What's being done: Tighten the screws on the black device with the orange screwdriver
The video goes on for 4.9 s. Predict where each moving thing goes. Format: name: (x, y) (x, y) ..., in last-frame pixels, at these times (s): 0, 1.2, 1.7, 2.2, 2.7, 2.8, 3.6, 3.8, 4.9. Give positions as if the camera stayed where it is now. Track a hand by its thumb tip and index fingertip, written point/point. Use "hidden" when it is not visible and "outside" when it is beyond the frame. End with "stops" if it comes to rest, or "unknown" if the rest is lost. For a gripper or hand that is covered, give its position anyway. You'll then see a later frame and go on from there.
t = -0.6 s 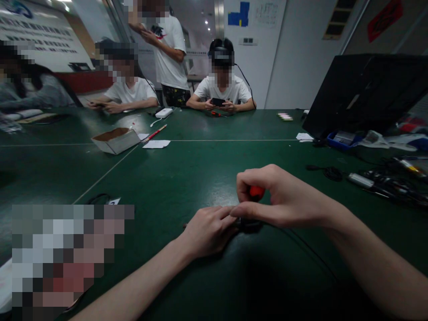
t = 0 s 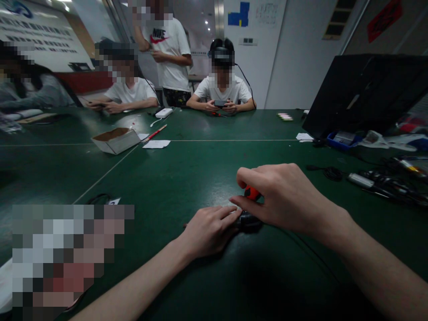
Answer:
right hand: (236, 198)/(245, 191) (245, 198)/(242, 190) (236, 197)/(237, 197) (240, 198)/(243, 189) (231, 207)/(240, 205) (232, 194)/(234, 194) (242, 211)/(242, 205) (231, 201)/(239, 205) (233, 199)/(237, 201)

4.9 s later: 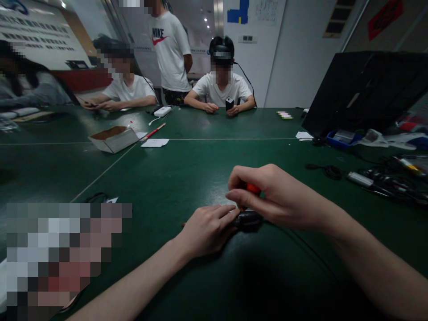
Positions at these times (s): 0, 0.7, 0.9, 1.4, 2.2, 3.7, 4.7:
orange screwdriver: (252, 189) (245, 191) (245, 193) (245, 189) (245, 194) (246, 183) (245, 177)
right hand: (231, 198)/(235, 200) (247, 202)/(235, 193) (235, 204)/(238, 193) (243, 202)/(235, 188) (238, 202)/(240, 192) (240, 190)/(238, 177) (242, 188)/(236, 172)

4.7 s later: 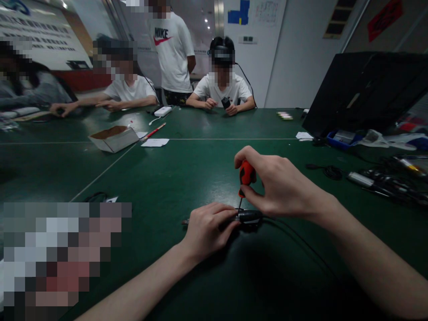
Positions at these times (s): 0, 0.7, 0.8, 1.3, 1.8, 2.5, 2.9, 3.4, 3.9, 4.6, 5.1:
orange screwdriver: (245, 177) (243, 177) (242, 177) (244, 176) (244, 177) (243, 173) (246, 173) (249, 170) (250, 165) (257, 157) (256, 217)
left hand: (238, 221)/(239, 215) (238, 220)/(239, 215) (238, 221)/(239, 216) (238, 221)/(239, 216) (238, 220)/(239, 215) (238, 221)/(239, 215) (237, 220)/(238, 215) (237, 220)/(237, 215) (237, 220)/(238, 214) (237, 220)/(238, 215) (242, 228)/(244, 224)
right hand: (243, 188)/(237, 171) (233, 189)/(237, 172) (235, 186)/(236, 171) (234, 184)/(234, 168) (235, 184)/(234, 167) (240, 184)/(234, 163) (243, 183)/(236, 165) (246, 179)/(240, 161) (246, 170)/(243, 156) (253, 165)/(250, 156) (250, 235)/(252, 220)

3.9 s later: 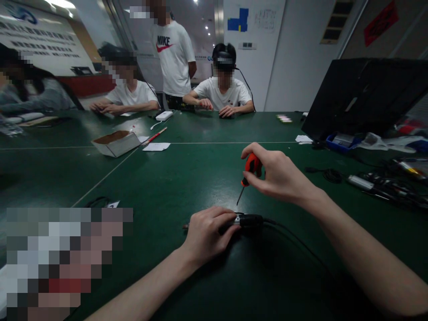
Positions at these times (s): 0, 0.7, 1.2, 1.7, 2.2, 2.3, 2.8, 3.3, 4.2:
orange screwdriver: (250, 169) (257, 162) (256, 221) (376, 274) outside (418, 243) (311, 208) (284, 208) (238, 209)
black and silver corded device: (241, 221) (241, 221) (244, 229) (331, 250) (399, 224) (400, 223) (405, 219) stops
left hand: (237, 224)/(238, 218) (238, 225)/(239, 219) (243, 233)/(245, 229) (242, 234)/(248, 228) (240, 228)/(245, 226) (238, 226)/(243, 225) (236, 223)/(241, 224) (235, 222)/(240, 223) (227, 213)/(232, 210)
right hand: (246, 175)/(243, 161) (253, 169)/(250, 161) (251, 239)/(252, 224) (349, 273)/(344, 261) (408, 233)/(414, 249) unknown

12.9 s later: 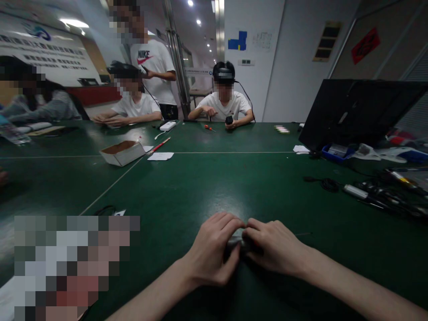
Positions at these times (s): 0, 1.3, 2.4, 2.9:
orange screwdriver: hidden (255, 203) (243, 212) (242, 212)
left hand: (237, 247)/(248, 233) (230, 253)/(237, 240) (232, 247)/(236, 255) (233, 246)/(237, 250)
right hand: (250, 251)/(248, 242) (246, 226)/(244, 202) (237, 230)/(232, 214) (237, 232)/(232, 215)

